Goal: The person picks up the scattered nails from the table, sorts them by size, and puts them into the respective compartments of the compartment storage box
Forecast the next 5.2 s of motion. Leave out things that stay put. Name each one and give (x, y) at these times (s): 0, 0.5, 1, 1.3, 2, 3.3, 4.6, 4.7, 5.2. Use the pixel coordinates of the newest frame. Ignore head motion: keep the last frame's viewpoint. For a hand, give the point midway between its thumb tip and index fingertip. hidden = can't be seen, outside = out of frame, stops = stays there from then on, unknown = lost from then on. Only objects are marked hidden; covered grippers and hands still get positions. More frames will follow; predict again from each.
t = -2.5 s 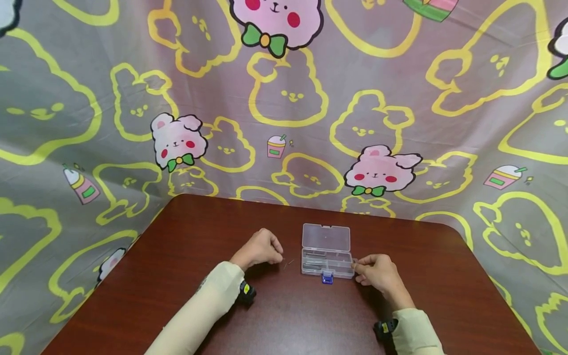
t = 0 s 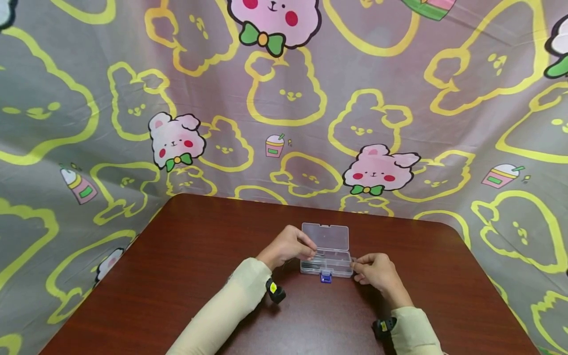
left hand: (316, 254) (320, 256) (328, 257) (332, 260) (338, 262) (317, 254) (292, 262) (291, 264) (285, 269)

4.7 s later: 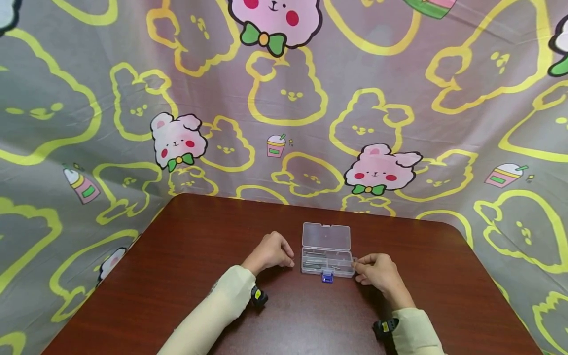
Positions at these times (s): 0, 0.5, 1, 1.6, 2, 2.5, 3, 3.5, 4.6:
small silver nail: hidden (290, 260) (290, 261) (290, 260) (291, 250) (299, 247) (310, 248) hidden hidden
left hand: (292, 263) (286, 269) (284, 266) (284, 262) (287, 252) (296, 249) (307, 249) (317, 253) (337, 262)

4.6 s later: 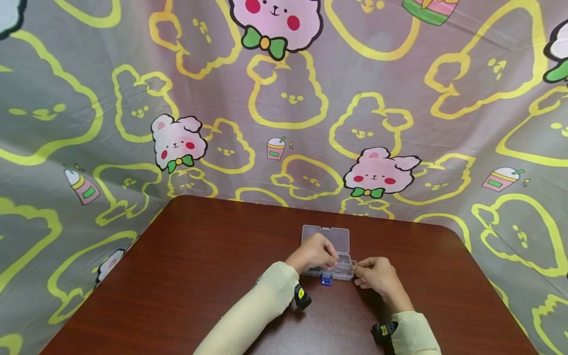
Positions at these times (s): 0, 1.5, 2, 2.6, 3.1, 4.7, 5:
left hand: (337, 264) (323, 255) (310, 254) (299, 257) (293, 264) (289, 256) (292, 252)

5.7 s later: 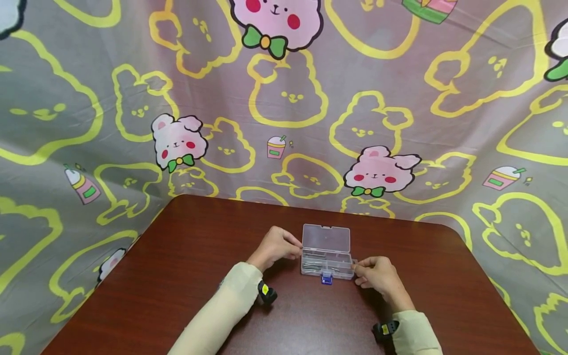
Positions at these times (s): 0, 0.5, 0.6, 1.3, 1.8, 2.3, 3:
left hand: (301, 252) (308, 253) (310, 254) (320, 258) (327, 260) (333, 262) unknown

